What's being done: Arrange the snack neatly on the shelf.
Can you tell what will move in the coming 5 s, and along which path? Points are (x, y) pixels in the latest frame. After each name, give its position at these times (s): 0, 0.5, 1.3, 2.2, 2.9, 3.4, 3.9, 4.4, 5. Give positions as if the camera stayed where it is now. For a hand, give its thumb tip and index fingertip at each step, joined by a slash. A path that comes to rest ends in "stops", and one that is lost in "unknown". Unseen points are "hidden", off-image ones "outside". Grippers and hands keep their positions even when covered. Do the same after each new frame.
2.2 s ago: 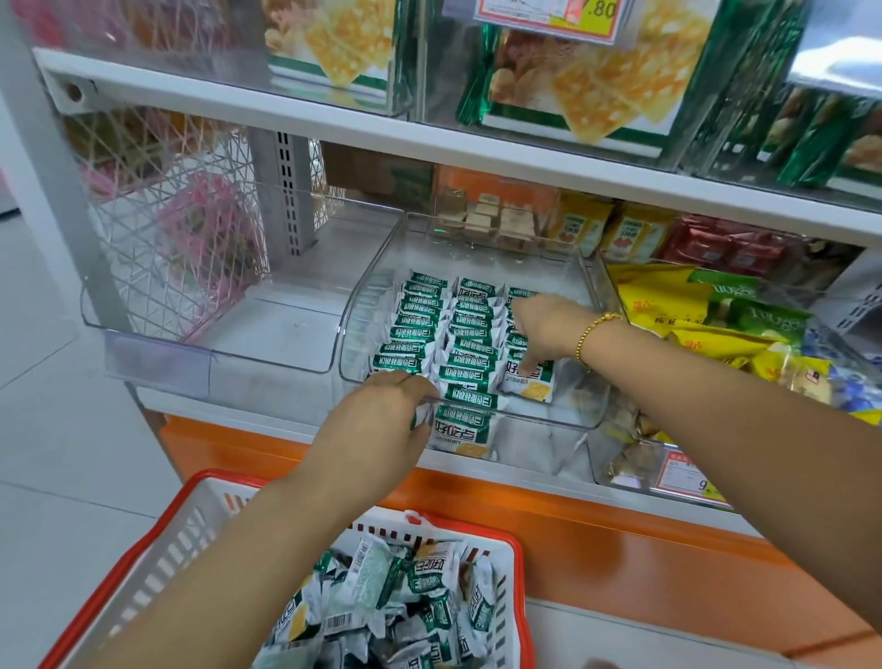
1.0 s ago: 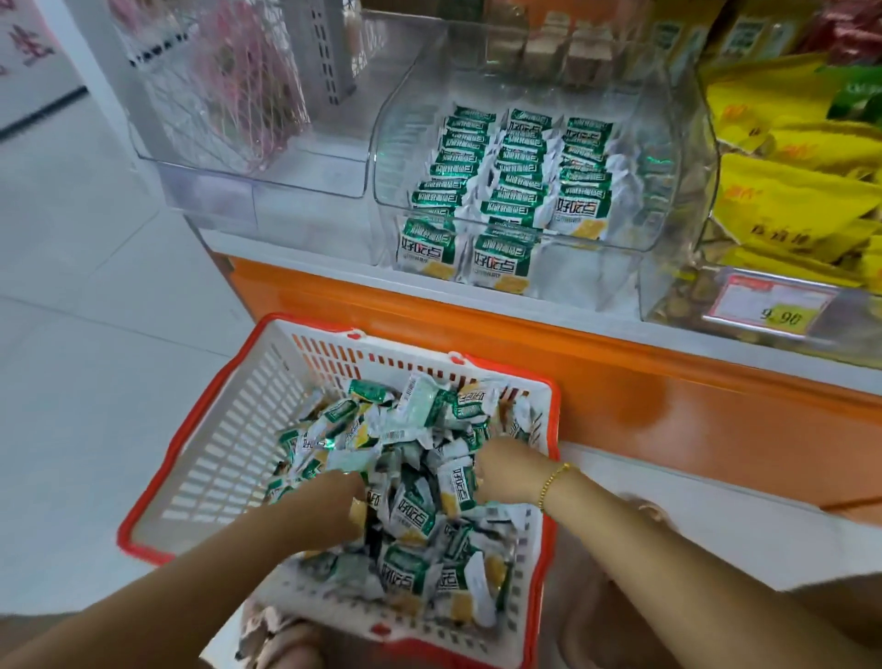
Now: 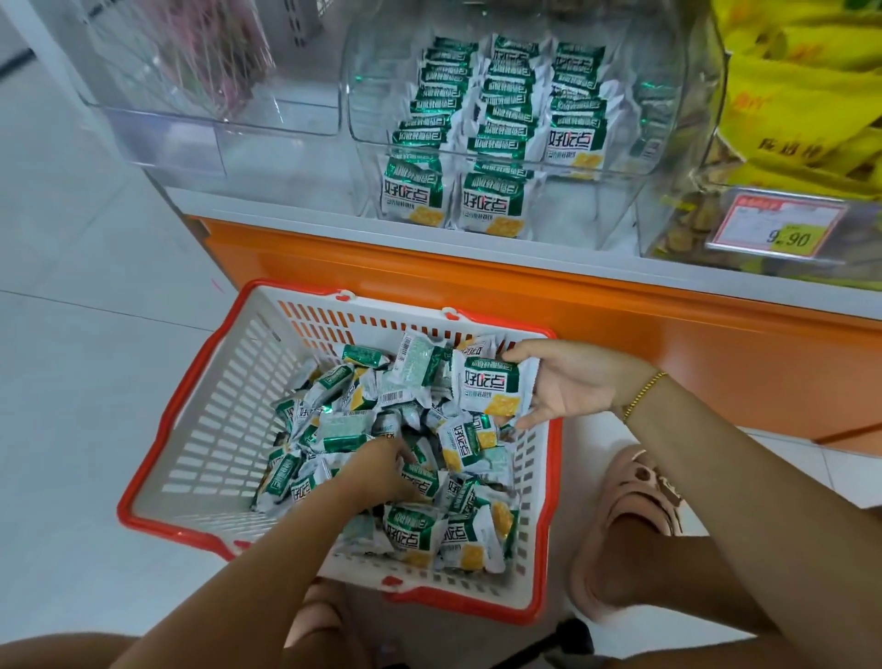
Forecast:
green and white cracker packet: (492, 385) (467, 339) (471, 267) (584, 108) (575, 166) (571, 181) stops
green and white cracker packet: (419, 479) (399, 359) (430, 241) (608, 90) (570, 138) stops
green and white cracker packet: (470, 541) (470, 541) (470, 541) (470, 541) (470, 541) (470, 541) (470, 541) (467, 544) (465, 354)
green and white cracker packet: (411, 534) (411, 534) (411, 534) (411, 534) (411, 534) (411, 534) (411, 534) (411, 534) (459, 398)
left hand: (423, 490)/(412, 459) (408, 355)/(382, 383) (476, 294)/(453, 215) (464, 173)/(460, 142) (455, 171)/(463, 156) (439, 202)/(449, 191) (401, 481)/(401, 469) (400, 527)/(400, 494) (430, 386)/(439, 399)
right hand: (491, 363)/(470, 367) (466, 342)/(459, 347) (471, 299)/(442, 162) (574, 133)/(600, 74) (576, 179)/(567, 118) (535, 139)/(554, 123) (485, 486)/(514, 476) (458, 550)/(478, 519) (455, 364)/(468, 343)

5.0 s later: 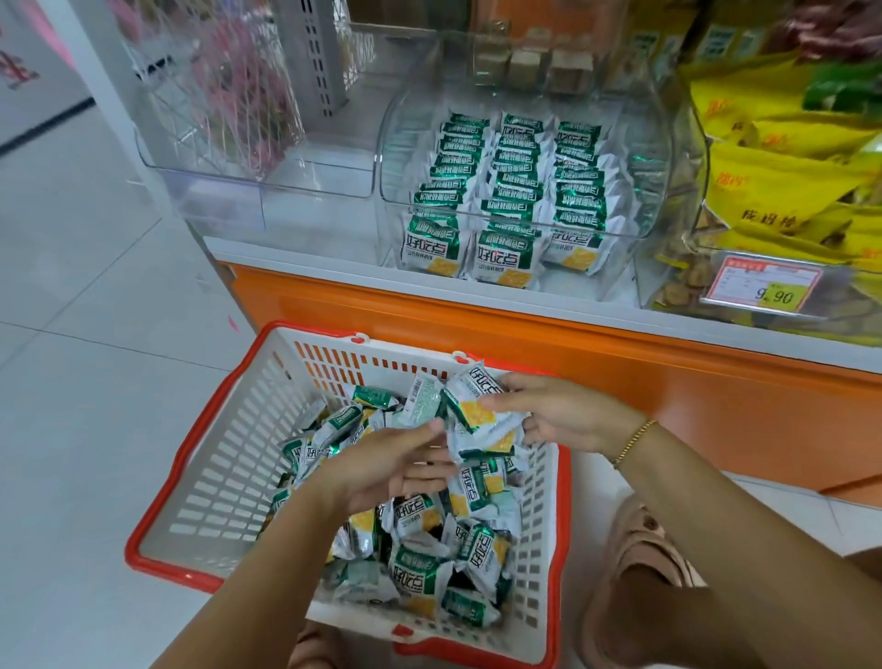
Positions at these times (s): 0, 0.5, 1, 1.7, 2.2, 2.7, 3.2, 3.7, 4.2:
green and white cracker packet: (480, 396) (516, 335) (510, 264) (574, 157) (630, 159) (597, 225) (586, 221) (588, 235) (579, 239)
green and white cracker packet: (475, 439) (471, 370) (511, 305) (552, 166) (598, 155) (579, 229) (579, 245) (583, 260) (570, 265)
left hand: (446, 426)/(452, 440) (457, 370)/(446, 366) (522, 305)/(498, 277) (504, 179)/(506, 175) (523, 207)/(516, 197) (513, 212)/(517, 206) (507, 217)/(518, 207) stops
right hand: (472, 406)/(480, 386) (520, 351)/(509, 347) (514, 330)/(493, 256) (548, 185)/(543, 131) (598, 158)/(612, 155) (578, 231)/(571, 209) (568, 223)/(547, 203) (588, 262)/(545, 221) (544, 255)/(557, 231)

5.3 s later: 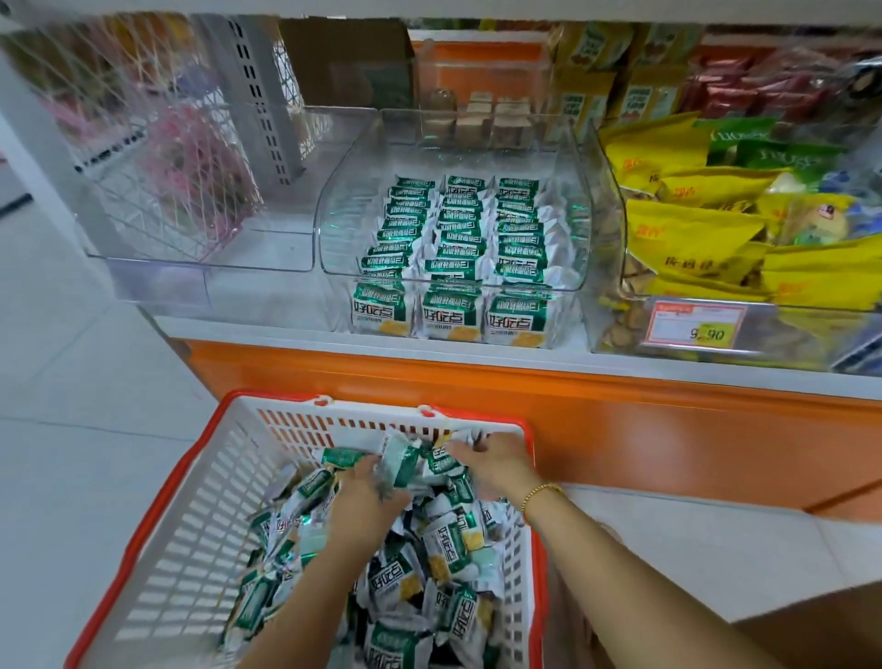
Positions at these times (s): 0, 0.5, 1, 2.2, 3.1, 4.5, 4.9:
white shopping basket with red rim: (338, 559) (338, 559) (338, 559) (338, 559) (338, 559) (316, 536) (312, 551)
green and white cracker packet: (458, 447) (454, 453) (382, 416) (202, 380) (304, 194) (336, 208) (336, 208)
green and white cracker packet: (397, 462) (385, 453) (317, 434) (160, 348) (320, 192) (334, 187) (334, 187)
left hand: (410, 493)/(383, 463) (396, 468)/(388, 478) (330, 444)/(326, 464) (179, 351)/(214, 369) (186, 271)/(207, 248) (195, 474)/(193, 436) (150, 552)/(164, 512)
right hand: (446, 441)/(480, 467) (451, 456)/(461, 462) (381, 414)/(381, 415) (163, 392)/(214, 389) (304, 215)/(321, 191) (343, 438)/(344, 409) (390, 493)/(369, 456)

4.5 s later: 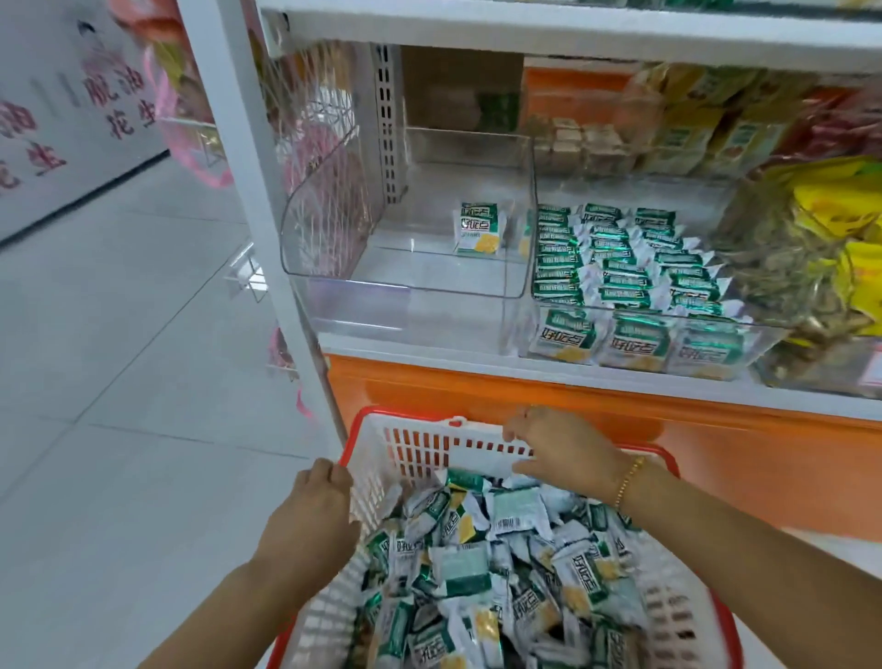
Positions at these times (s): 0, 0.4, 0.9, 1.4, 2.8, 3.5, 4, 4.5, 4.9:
white shopping basket with red rim: (503, 566) (504, 579) (505, 584) (510, 577) stops
green and white cracker packet: (466, 519) (466, 519) (455, 518) (453, 527) (417, 246) (484, 245) (469, 243) stops
green and white cracker packet: hidden hidden hidden hidden (371, 227) (481, 220) stops
left hand: (371, 497)/(358, 456) (330, 577)/(330, 535) (328, 580)/(327, 545) (355, 559)/(347, 529) (409, 266)/(372, 209) (387, 277)/(400, 256) (386, 315)/(395, 299) (416, 492)/(413, 470) (409, 509)/(406, 493)
right hand: (509, 463)/(500, 433) (526, 519)/(499, 480) (442, 511)/(475, 518) (441, 523)/(463, 508) (399, 267)/(387, 215) (468, 256)/(478, 215) (448, 228)/(470, 219) (487, 486)/(500, 489) (517, 536)/(510, 545)

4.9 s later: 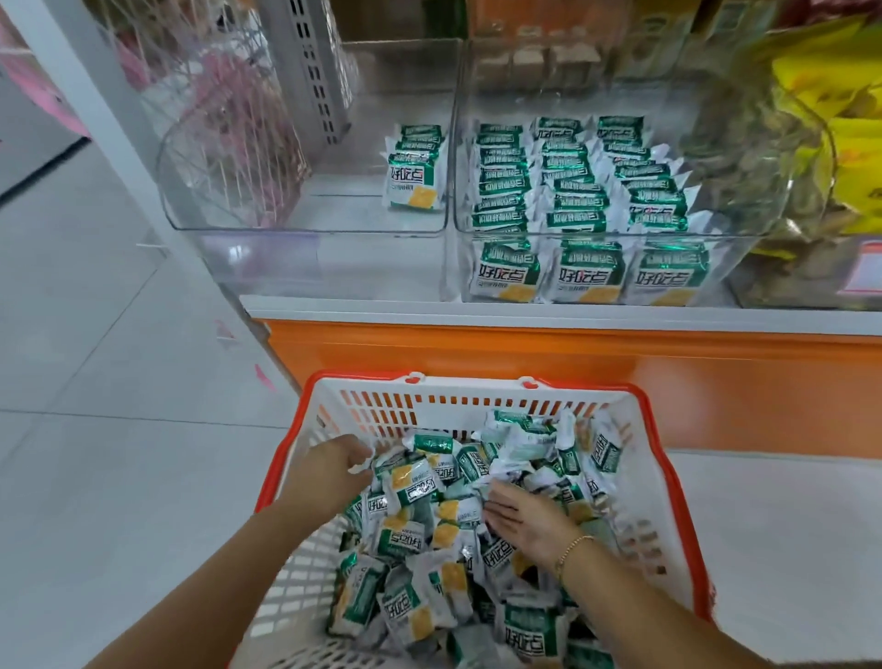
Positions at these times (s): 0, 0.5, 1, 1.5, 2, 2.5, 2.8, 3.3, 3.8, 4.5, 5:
green and white cracker packet: (473, 465) (474, 458) (451, 455) (417, 465) (385, 321) (293, 127) (364, 171) (415, 205) stops
green and white cracker packet: (412, 483) (424, 478) (385, 464) (359, 429) (343, 339) (319, 173) (381, 171) (408, 181) stops
green and white cracker packet: hidden hidden hidden hidden hidden hidden hidden hidden hidden (523, 454) (525, 428)
left hand: (369, 469)/(368, 453) (411, 486)/(407, 477) (367, 482)/(360, 488) (376, 454)/(386, 431) (395, 319)/(402, 310) (236, 97)/(303, 127) (279, 206)/(294, 200) (277, 235)/(283, 202) (379, 357)/(367, 365) (416, 453)/(412, 435) (427, 463)/(424, 442)
right hand: (487, 487)/(482, 495) (471, 474)/(475, 483) (463, 465)/(464, 465) (440, 420)/(461, 417) (368, 243)/(403, 252) (263, 135)/(299, 158) (353, 193)/(359, 152) (413, 213)/(392, 154) (383, 344)/(403, 335) (501, 442)/(512, 440) (510, 429)/(545, 433)

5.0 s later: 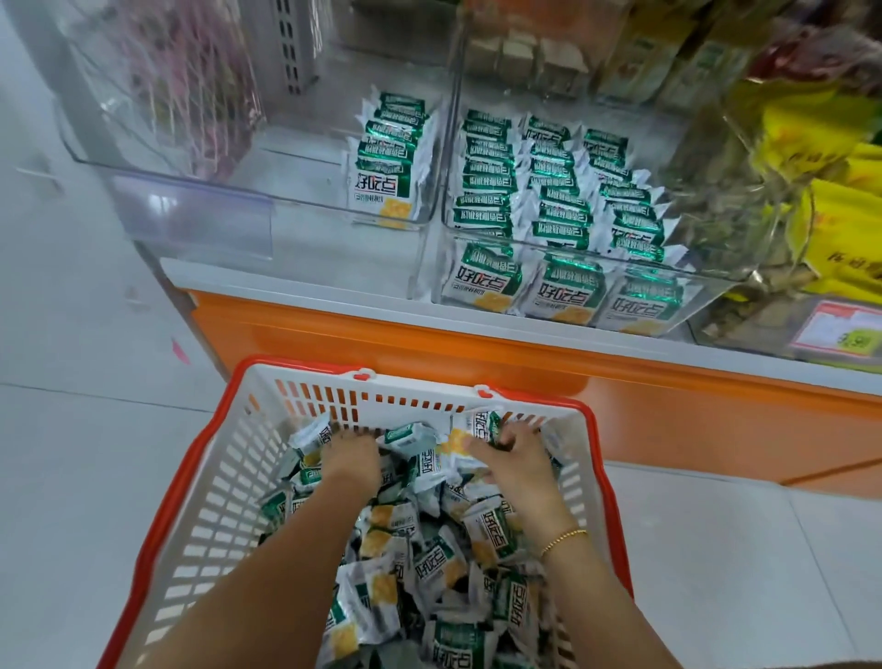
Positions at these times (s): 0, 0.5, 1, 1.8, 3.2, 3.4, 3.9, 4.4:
green and white cracker packet: (471, 435) (466, 411) (411, 378) (321, 101) (376, 231) stops
green and white cracker packet: (382, 470) (360, 452) (365, 395) (268, 59) (378, 202) stops
green and white cracker packet: hidden hidden hidden (312, 440) (312, 440) (312, 440) (313, 437) (322, 422)
left hand: (364, 463)/(363, 440) (352, 466)/(339, 464) (389, 445)/(411, 409) (261, 82)/(272, 124) (333, 435)/(312, 436) (313, 481)/(305, 447) (322, 452)/(299, 445) (321, 436)/(309, 440)
right hand: (460, 438)/(496, 446) (461, 432)/(487, 404) (413, 443)/(426, 423) (263, 117)/(301, 78) (425, 430)/(449, 411) (443, 466)/(464, 445) (426, 459)/(457, 455) (425, 470)/(448, 464)

